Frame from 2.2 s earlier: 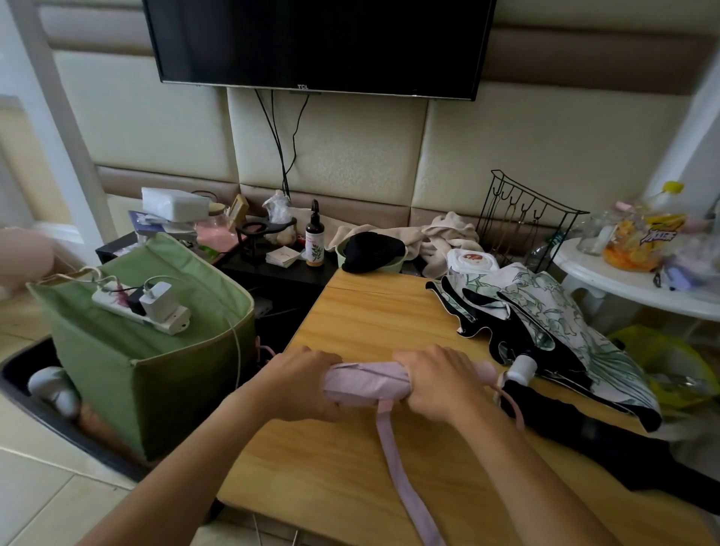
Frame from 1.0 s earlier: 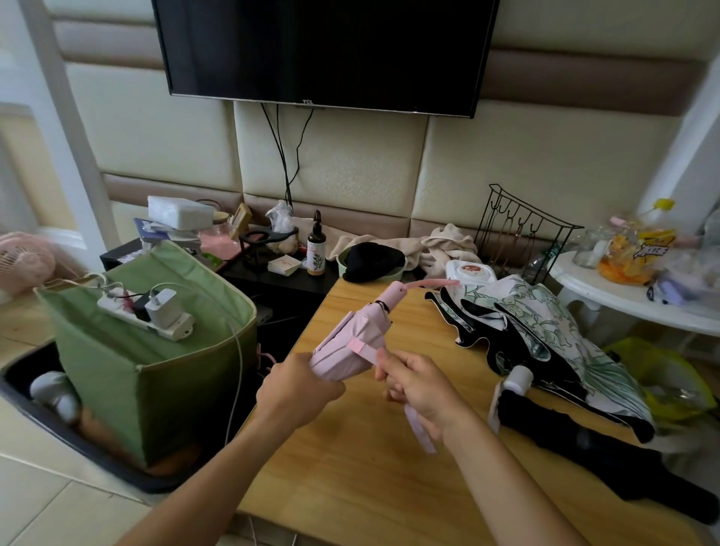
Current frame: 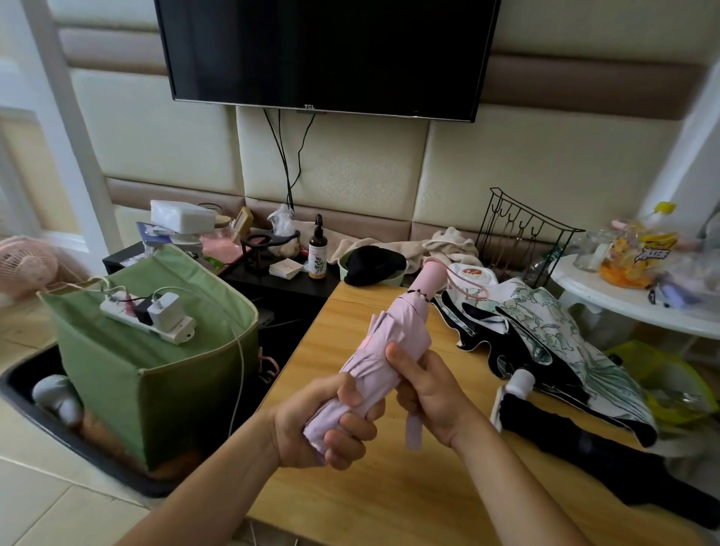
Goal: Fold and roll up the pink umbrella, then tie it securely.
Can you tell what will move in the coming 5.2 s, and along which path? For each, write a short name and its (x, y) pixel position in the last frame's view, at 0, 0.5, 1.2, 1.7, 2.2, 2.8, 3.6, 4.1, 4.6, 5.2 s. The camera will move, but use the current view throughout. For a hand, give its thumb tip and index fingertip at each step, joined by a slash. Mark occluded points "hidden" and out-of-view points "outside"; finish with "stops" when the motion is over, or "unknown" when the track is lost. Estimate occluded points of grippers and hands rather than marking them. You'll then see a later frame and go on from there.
pink folding umbrella: (377, 360) (372, 363) (338, 375) (342, 363) (350, 389) (349, 393) (354, 374) (390, 395) (400, 395) (372, 350)
left hand: (366, 407)/(374, 414) (365, 400)/(346, 380) (356, 387)/(355, 395) (357, 371)/(367, 384) (373, 391)/(358, 386) (373, 389)/(360, 385) (373, 357)/(369, 360) (394, 443)/(377, 437) (394, 443)/(384, 427) (339, 381)/(335, 356)
right hand: (382, 343)/(398, 375) (359, 349)/(371, 378) (391, 361)/(384, 372) (370, 357)/(375, 370) (365, 374)/(364, 381) (357, 376)/(366, 390) (377, 338)/(363, 353) (392, 342)/(394, 347) (413, 344)/(417, 355) (448, 319)/(460, 309)

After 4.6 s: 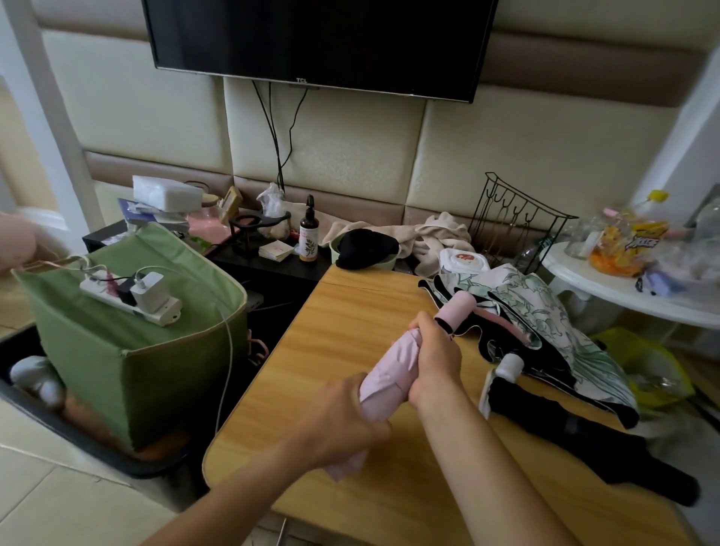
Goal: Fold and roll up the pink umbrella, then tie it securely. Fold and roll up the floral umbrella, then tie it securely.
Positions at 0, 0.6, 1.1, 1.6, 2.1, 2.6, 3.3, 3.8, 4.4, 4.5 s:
pink folding umbrella: (391, 378) (364, 332) (355, 382) (380, 401) (469, 441) (589, 474) (600, 459) stops
green and white floral umbrella: (525, 324) (525, 324) (525, 324) (525, 324) (525, 324) (525, 324) (531, 325) (472, 313) (383, 352) (384, 354)
left hand: (385, 425)/(375, 409) (330, 364)/(326, 338) (336, 411)/(331, 390) (327, 410)/(330, 382) (410, 434)/(413, 399) (526, 474)/(525, 427) (519, 356)/(509, 363) (457, 339)/(442, 339) (306, 347)/(310, 329) (304, 350)/(307, 331)
right hand: (406, 328)/(409, 338) (442, 302)/(455, 292) (349, 345)/(362, 365) (395, 356)/(411, 391) (485, 396)/(498, 432) (538, 483)/(548, 397) (557, 387)/(545, 392) (538, 374)/(546, 401) (543, 377)/(547, 395) (535, 369)/(534, 379)

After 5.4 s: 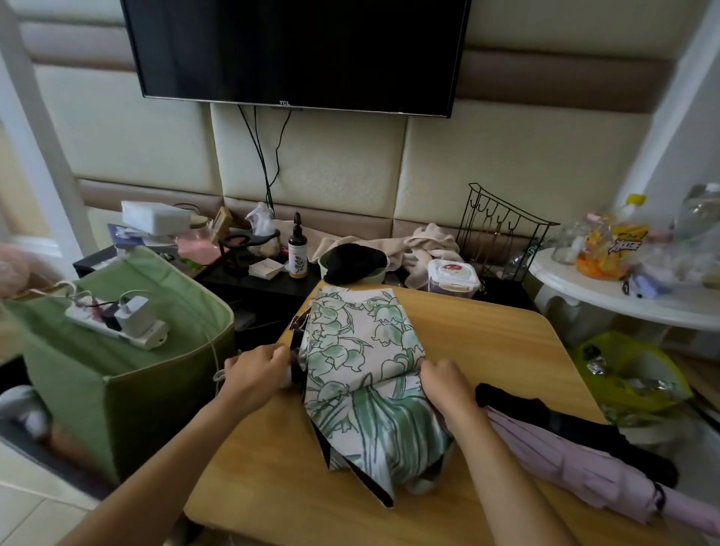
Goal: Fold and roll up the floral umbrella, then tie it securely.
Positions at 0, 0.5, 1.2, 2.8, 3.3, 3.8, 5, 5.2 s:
green and white floral umbrella: (366, 381) (367, 380) (358, 399) hidden (319, 371) (343, 405) (340, 406) (337, 407)
left hand: (286, 345)/(294, 363) (308, 360)/(307, 365) (299, 379)/(296, 381) unknown
right hand: (425, 360)/(432, 371) (443, 333)/(414, 350) (432, 314)/(392, 344) unknown

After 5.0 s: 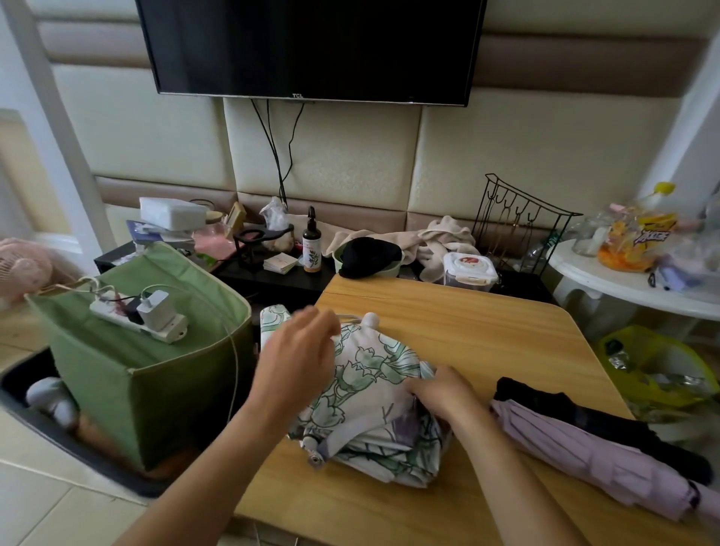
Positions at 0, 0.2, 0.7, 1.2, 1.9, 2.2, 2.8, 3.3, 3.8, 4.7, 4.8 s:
green and white floral umbrella: (360, 400) (357, 400) (362, 405) (378, 331) (374, 375) (396, 344) (386, 351) (391, 351) stops
left hand: (319, 335)/(329, 332) (342, 364)/(307, 390) (353, 368)/(331, 366) (317, 304)/(357, 320) (291, 303)/(331, 327) (255, 333)/(275, 338) (387, 413)/(392, 400) (362, 379)/(372, 386) (366, 401)/(371, 409) (383, 395)/(396, 346) (386, 385)/(392, 334)
right hand: (403, 381)/(415, 384) (403, 371)/(434, 381) (361, 391)/(371, 395) (391, 339)/(377, 305) (377, 379)/(369, 338) (394, 355)/(395, 314) (382, 333)/(390, 302) (382, 424)/(383, 346) (437, 354)/(424, 345) (446, 330)/(446, 325) (446, 329)/(444, 320)

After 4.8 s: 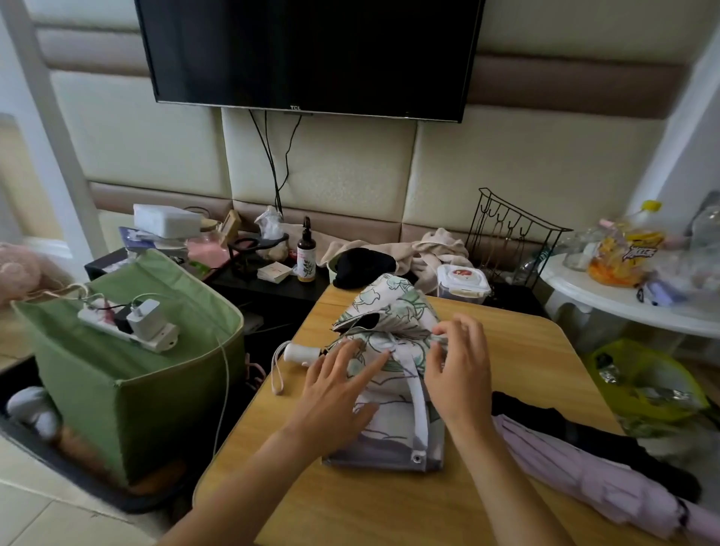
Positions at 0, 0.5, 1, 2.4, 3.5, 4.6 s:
left hand: (379, 399)/(385, 347) (374, 358)/(372, 319) (391, 420)/(391, 382) (370, 414)/(371, 371) (388, 416)/(379, 377) (373, 380)/(382, 395)
right hand: (438, 342)/(436, 333) (420, 368)/(403, 342) (437, 382)/(447, 372) (430, 438)/(426, 449) (411, 360)/(427, 352) (403, 360)/(399, 366)

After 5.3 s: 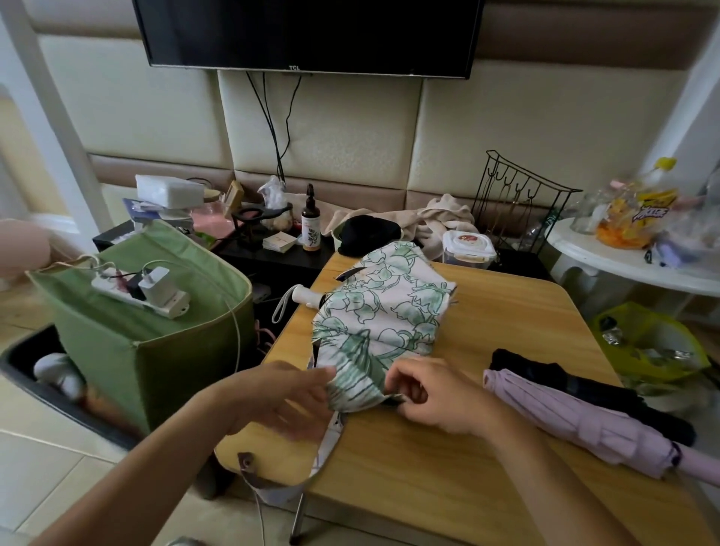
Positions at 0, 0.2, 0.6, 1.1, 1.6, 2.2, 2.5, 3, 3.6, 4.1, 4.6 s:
left hand: (337, 372)/(327, 399) (338, 377)/(310, 383) (318, 331)/(319, 354) (318, 312)/(321, 337) (314, 309)/(323, 331) (313, 311)/(323, 332) (313, 312)/(324, 331) (315, 321)/(314, 345) (323, 358)/(310, 363) (330, 331)/(335, 344) (355, 364)/(358, 337)
right hand: (401, 403)/(387, 392) (397, 391)/(401, 373) (405, 372)/(416, 372) (400, 365)/(414, 367) (400, 358)/(406, 343) (402, 360)/(416, 358) (400, 358)/(410, 363) (393, 371)/(390, 378) (409, 363)/(418, 387) (393, 357)/(362, 344) (369, 338)/(364, 320)

